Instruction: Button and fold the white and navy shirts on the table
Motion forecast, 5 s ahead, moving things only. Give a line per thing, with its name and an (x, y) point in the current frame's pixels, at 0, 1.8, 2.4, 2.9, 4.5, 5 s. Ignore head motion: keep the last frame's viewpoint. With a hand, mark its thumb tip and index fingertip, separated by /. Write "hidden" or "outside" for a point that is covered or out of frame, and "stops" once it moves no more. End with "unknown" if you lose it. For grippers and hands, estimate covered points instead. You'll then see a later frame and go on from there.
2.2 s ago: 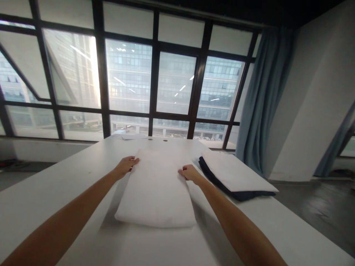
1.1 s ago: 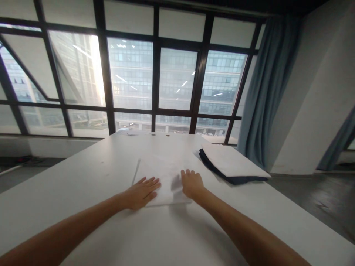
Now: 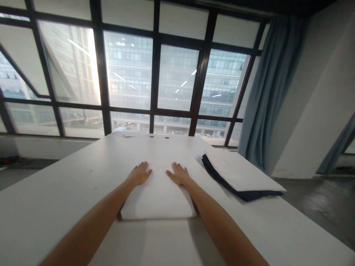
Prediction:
white button-up shirt: (159, 191) (178, 167) (205, 169) (237, 172) stops
left hand: (151, 168)/(149, 162) (167, 193)/(165, 182) (168, 193)/(165, 183) (153, 183)/(150, 174) unknown
right hand: (166, 170)/(173, 162) (200, 145)/(200, 146) unknown

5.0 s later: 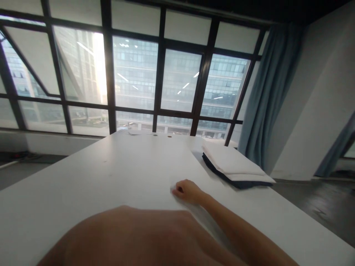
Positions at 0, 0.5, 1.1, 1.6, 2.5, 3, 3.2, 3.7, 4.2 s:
white button-up shirt: (231, 161) (231, 161) (216, 150) (162, 202) (174, 189) (180, 190) (187, 196) (180, 206) (181, 205)
right hand: (175, 191)/(180, 196) (192, 172)/(194, 174) (216, 154)/(211, 156) (191, 195)/(189, 186) (211, 163)/(209, 163) (204, 182)/(206, 183) (218, 180)/(220, 189) (188, 187)/(188, 189) (215, 174)/(211, 172)

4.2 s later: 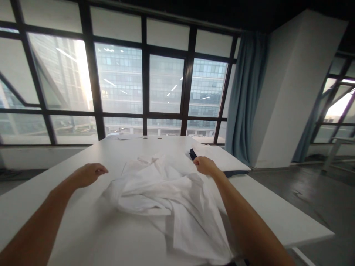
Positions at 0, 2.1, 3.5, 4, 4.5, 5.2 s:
white button-up shirt: (166, 199) (149, 213) (153, 209) (151, 209) (153, 205) (149, 206)
left hand: (114, 171)/(110, 176) (134, 226)/(138, 224) (143, 163)/(138, 169) (135, 166)/(131, 167) (150, 169)/(149, 165) (122, 178)/(128, 177)

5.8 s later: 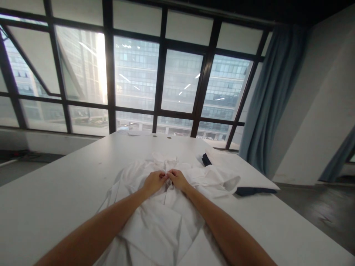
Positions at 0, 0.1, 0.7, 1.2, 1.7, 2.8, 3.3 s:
left hand: (167, 176)/(166, 178) (168, 176)/(167, 178) (165, 178)/(166, 180) (153, 167)/(154, 168) (165, 169)/(160, 174) (163, 178)/(164, 180) (166, 176)/(165, 180)
right hand: (168, 174)/(167, 178) (167, 174)/(167, 178) (168, 178)/(167, 181) (173, 166)/(176, 171) (167, 180)/(169, 186) (168, 178)/(170, 181) (169, 177)/(170, 182)

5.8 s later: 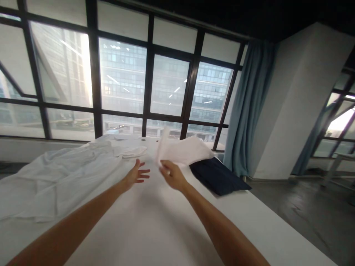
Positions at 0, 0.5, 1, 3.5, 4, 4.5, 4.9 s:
white button-up shirt: (183, 151) (155, 163) (162, 198) (152, 204) (147, 201) (138, 191) (141, 191)
right hand: (163, 168)/(161, 168) (186, 165)/(182, 167) (164, 170)/(167, 158) (218, 150)/(220, 151) (157, 175)/(165, 178) (152, 158)/(155, 161) (155, 162)/(156, 160)

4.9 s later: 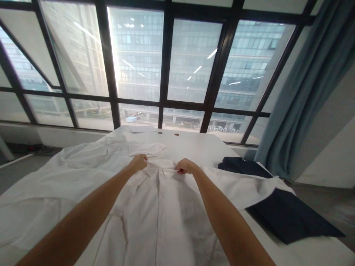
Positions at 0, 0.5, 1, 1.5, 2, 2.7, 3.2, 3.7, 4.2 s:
white button-up shirt: (158, 214) (163, 215) (164, 209) (163, 240) (163, 234) stops
left hand: (144, 165)/(148, 162) (158, 166)/(155, 166) (160, 149)/(159, 145) (163, 199)/(163, 192) (163, 186)/(164, 188) (162, 184)/(165, 185) (163, 183)/(165, 185) (168, 183)/(167, 187) (169, 182)/(169, 187)
right hand: (176, 169)/(177, 167) (178, 166)/(180, 165) (176, 149)/(178, 149) (162, 193)/(171, 184) (168, 187)/(171, 185) (166, 186)/(170, 188) (168, 185)/(170, 187) (171, 179)/(172, 186) (171, 182)/(173, 188)

